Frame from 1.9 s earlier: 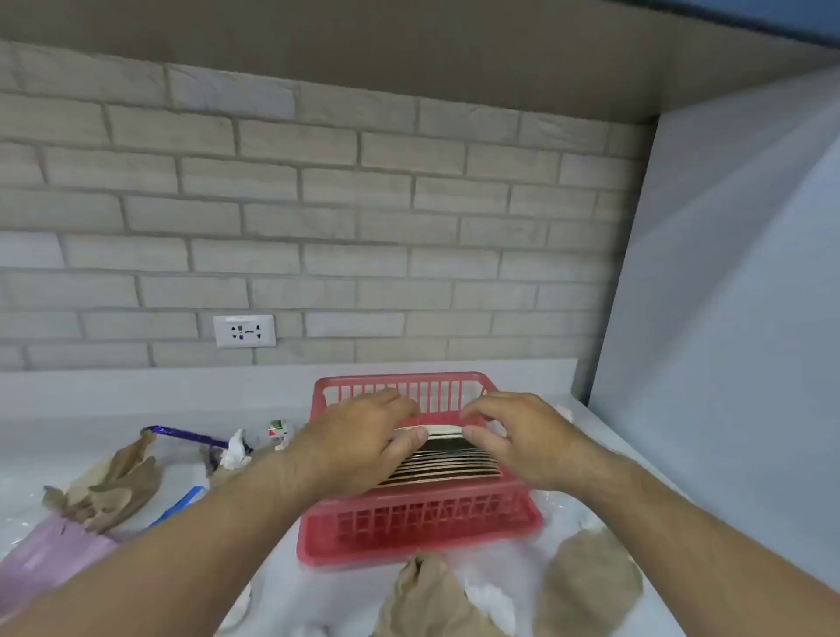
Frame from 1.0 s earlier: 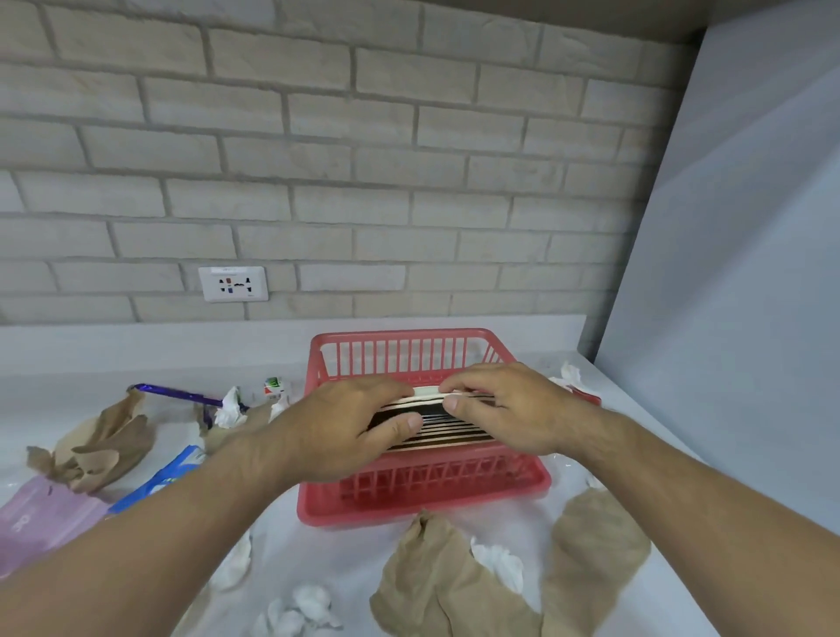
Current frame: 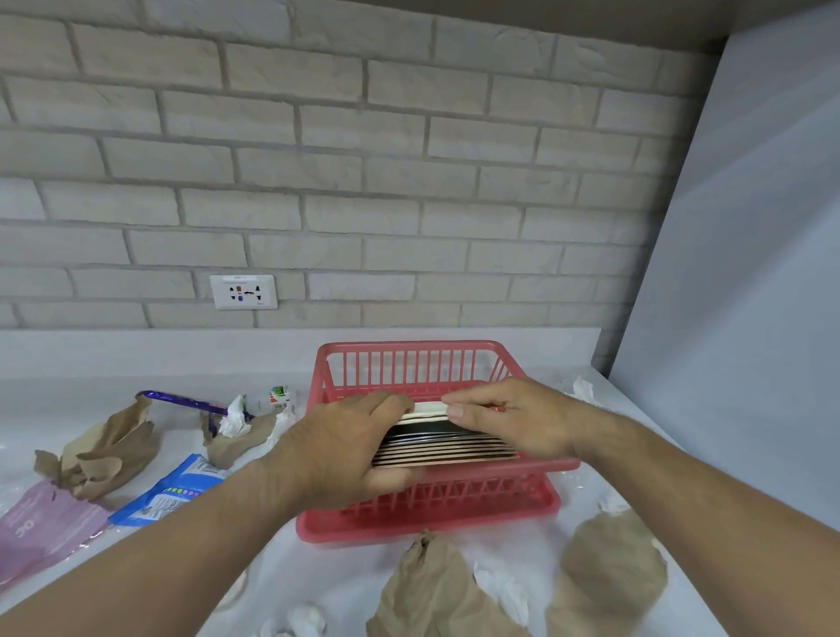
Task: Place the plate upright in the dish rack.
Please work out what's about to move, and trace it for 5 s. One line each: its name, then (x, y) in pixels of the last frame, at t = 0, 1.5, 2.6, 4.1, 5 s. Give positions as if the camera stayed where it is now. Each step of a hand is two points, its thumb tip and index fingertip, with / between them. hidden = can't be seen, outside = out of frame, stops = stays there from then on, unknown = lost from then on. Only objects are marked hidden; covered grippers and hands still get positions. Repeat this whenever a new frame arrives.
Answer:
white leaf-patterned plate: (428, 407) (505, 352) (501, 362) (522, 374) (530, 372)
left hand: (426, 465)/(425, 398) (484, 283)/(494, 276) (489, 307)/(500, 303) (472, 345)/(467, 342) (423, 419)/(418, 422)
right hand: (445, 417)/(431, 407) (526, 312)/(521, 313) (518, 330)/(518, 325) (532, 342)/(543, 322) (440, 415)/(433, 419)

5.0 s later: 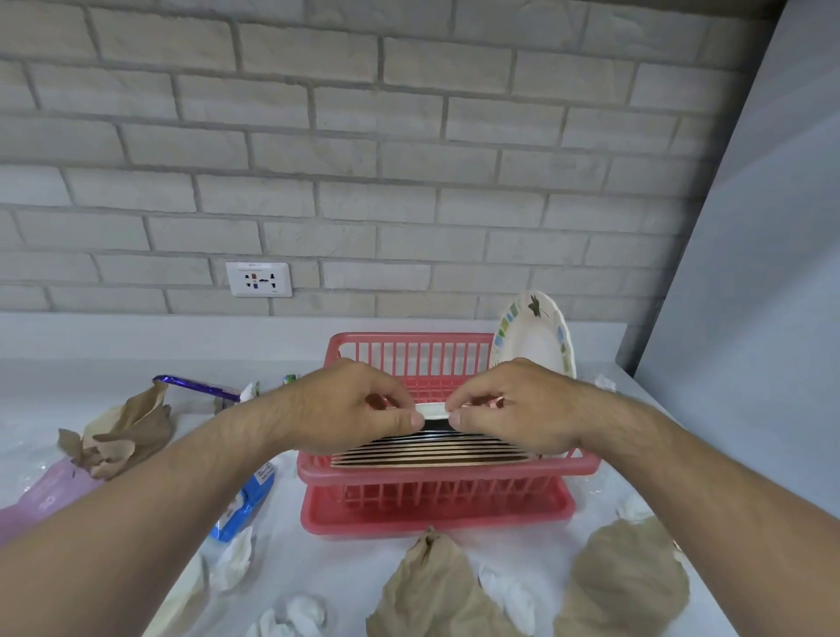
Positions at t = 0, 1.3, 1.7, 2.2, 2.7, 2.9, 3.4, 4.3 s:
white leaf-patterned plate: (432, 412) (443, 352) (457, 348) (471, 348) (496, 356) (499, 360) (493, 376) (509, 375)
shiny steel plate: (432, 428) hidden hidden hidden (434, 385) (421, 383) stops
stack of tan plates: (430, 452) (453, 449) (447, 434) (431, 416) (411, 405) (399, 404) stops
left hand: (426, 416)/(422, 419) (453, 461)/(475, 412) (391, 410)/(444, 393) (379, 370)/(430, 363) (357, 364)/(407, 362) (349, 369)/(397, 364) (343, 368)/(393, 364) (352, 357)/(397, 357)
right hand: (445, 413)/(438, 416) (475, 319)/(484, 342) (489, 313)/(485, 330) (501, 312)/(498, 323) (513, 319)/(511, 313) (516, 333)/(515, 328) (515, 351)/(513, 336) (547, 360)/(539, 296)

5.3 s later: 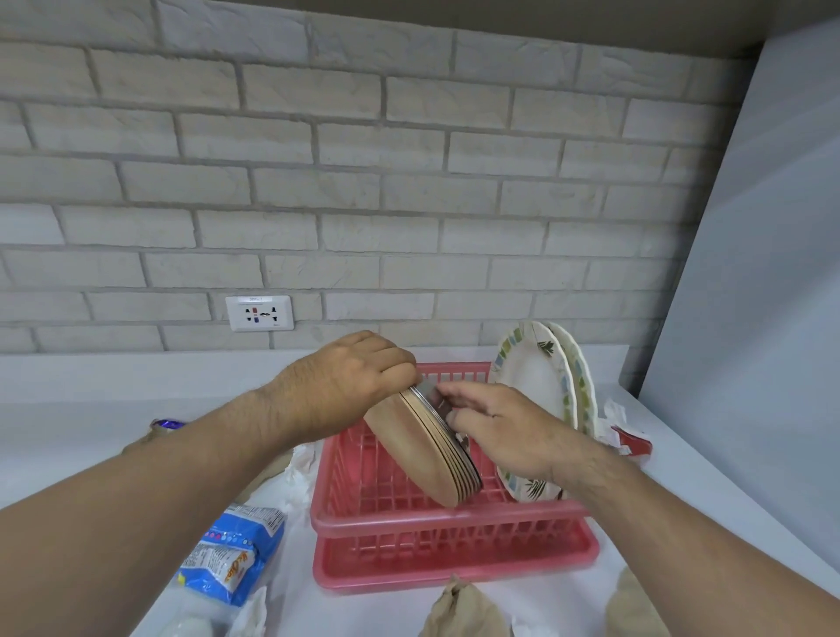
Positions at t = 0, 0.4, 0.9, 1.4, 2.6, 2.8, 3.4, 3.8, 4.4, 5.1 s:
shiny steel plate: (437, 414) (403, 417) (372, 422) (367, 419) (384, 400) (382, 401) (382, 394) (454, 342) (497, 412) (501, 417)
stack of tan plates: (419, 441) (391, 437) (367, 436) (365, 438) (364, 438) (361, 437) (357, 441) (361, 444) stops
left hand: (366, 383)/(409, 381) (362, 370)/(388, 361) (343, 372)/(383, 353) (342, 375)/(378, 355) (351, 382)/(386, 354) (344, 377)/(389, 351) (377, 364)/(385, 347) (381, 361)/(385, 334) stops
right hand: (444, 414)/(417, 399) (398, 409)/(390, 386) (367, 425)/(368, 398) (379, 437)/(381, 400) (410, 404)/(414, 389) (402, 410)/(395, 401) (409, 398)/(414, 389) (506, 320)/(507, 303) (522, 365)/(517, 373) (541, 403)/(532, 387)

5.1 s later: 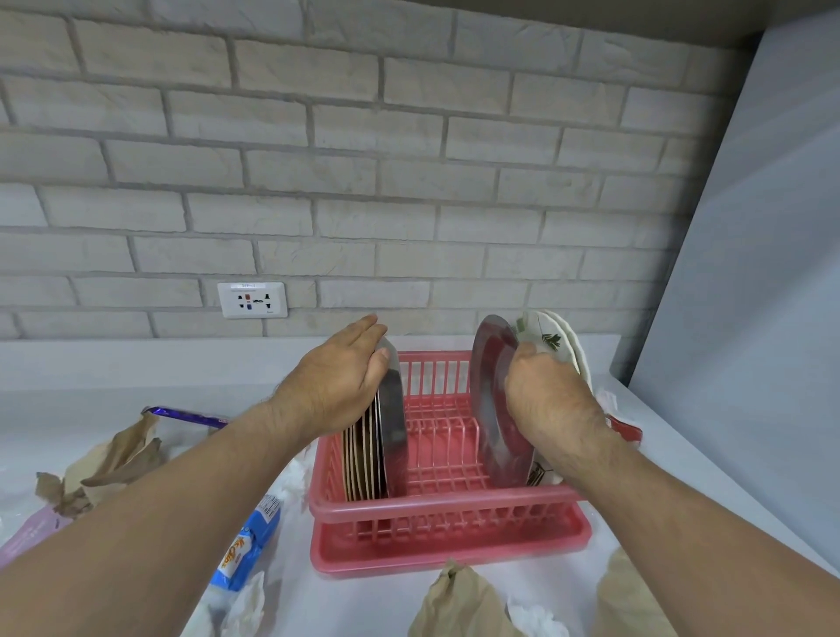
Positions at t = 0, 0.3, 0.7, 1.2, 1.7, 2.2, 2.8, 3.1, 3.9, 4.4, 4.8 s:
shiny steel plate: (391, 418) (394, 416) (395, 415) (386, 410) (383, 402) (369, 394) (456, 343) (482, 388) (481, 405) stops
left hand: (381, 346)/(382, 316) (381, 345)/(380, 316) (384, 344)/(383, 315) (373, 340)/(379, 312) (374, 339)/(387, 316) (360, 337)/(372, 311) (365, 336)/(375, 311) stops
right hand: (539, 389)/(530, 374) (542, 384)/(536, 380) (504, 348)/(511, 327) (371, 405)/(386, 373) (391, 407)/(389, 391) (383, 415)/(386, 366) (497, 339)/(500, 315) (514, 386)/(513, 352) (504, 419)/(506, 326) (504, 408)/(501, 341) (507, 397)/(483, 333)

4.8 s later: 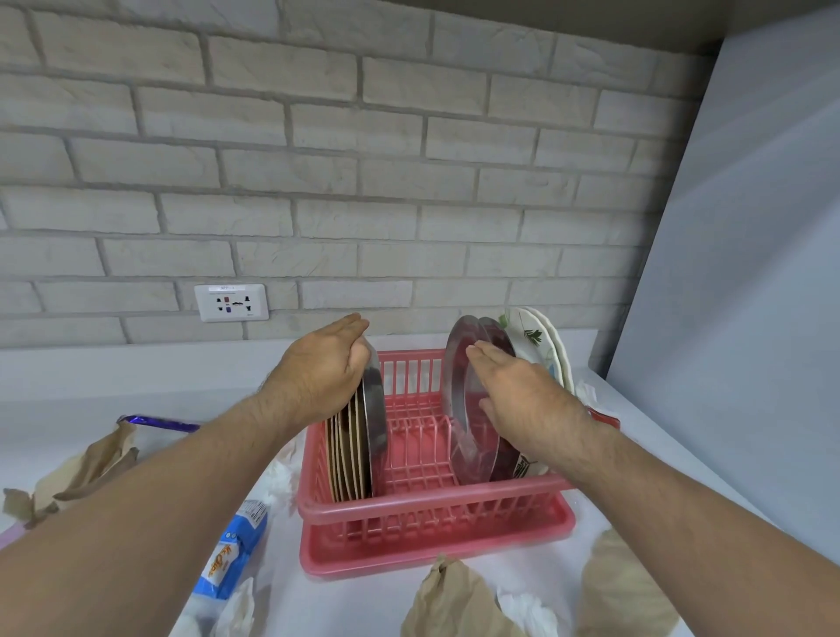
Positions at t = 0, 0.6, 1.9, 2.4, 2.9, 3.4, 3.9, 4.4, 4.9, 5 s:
shiny steel plate: (373, 416) (374, 414) (381, 407) (377, 401) (437, 358) (456, 390) (452, 397) (457, 400) stops
left hand: (356, 336)/(363, 310) (358, 337)/(364, 311) (369, 337)/(372, 316) (364, 342)/(372, 336) (373, 341)/(379, 324) (376, 340)/(379, 325) stops
right hand: (493, 393)/(467, 330) (487, 401)/(460, 355) (381, 393)/(376, 399) (393, 402)/(391, 418) (479, 323)/(478, 337) (481, 364)/(479, 359) (475, 389)/(461, 335) (501, 378)/(478, 348) (484, 375)/(475, 339) (476, 375)/(470, 333)

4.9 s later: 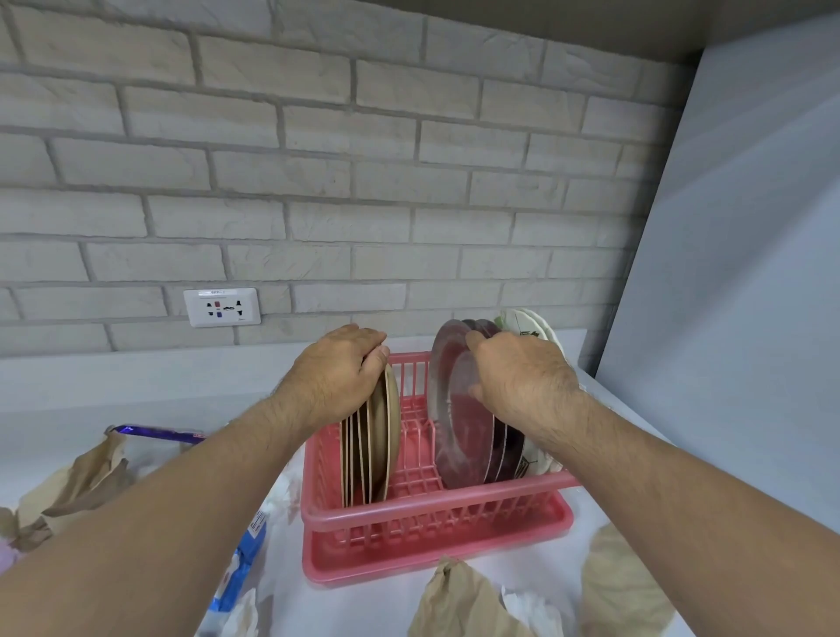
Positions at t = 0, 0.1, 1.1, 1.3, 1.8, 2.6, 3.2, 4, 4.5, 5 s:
tan plate: (388, 427) (389, 426) (386, 424) (393, 417) (427, 390) (436, 379) (437, 409) (448, 411) stops
left hand: (381, 344)/(382, 328) (383, 344)/(383, 327) (386, 345)/(387, 344) (374, 342)/(381, 346) (365, 341)/(374, 336) (365, 340)/(374, 337) (368, 342)/(376, 334) (376, 342)/(383, 330) (361, 342)/(378, 318) (356, 339)/(367, 316)
right hand: (485, 377)/(475, 342) (478, 377)/(470, 335) (392, 414)/(391, 419) (409, 419)/(407, 414) (444, 368)/(442, 352) (462, 352)/(454, 323) (453, 393)/(452, 335) (433, 366)/(447, 347) (363, 406)/(375, 406) (375, 412)/(379, 403)

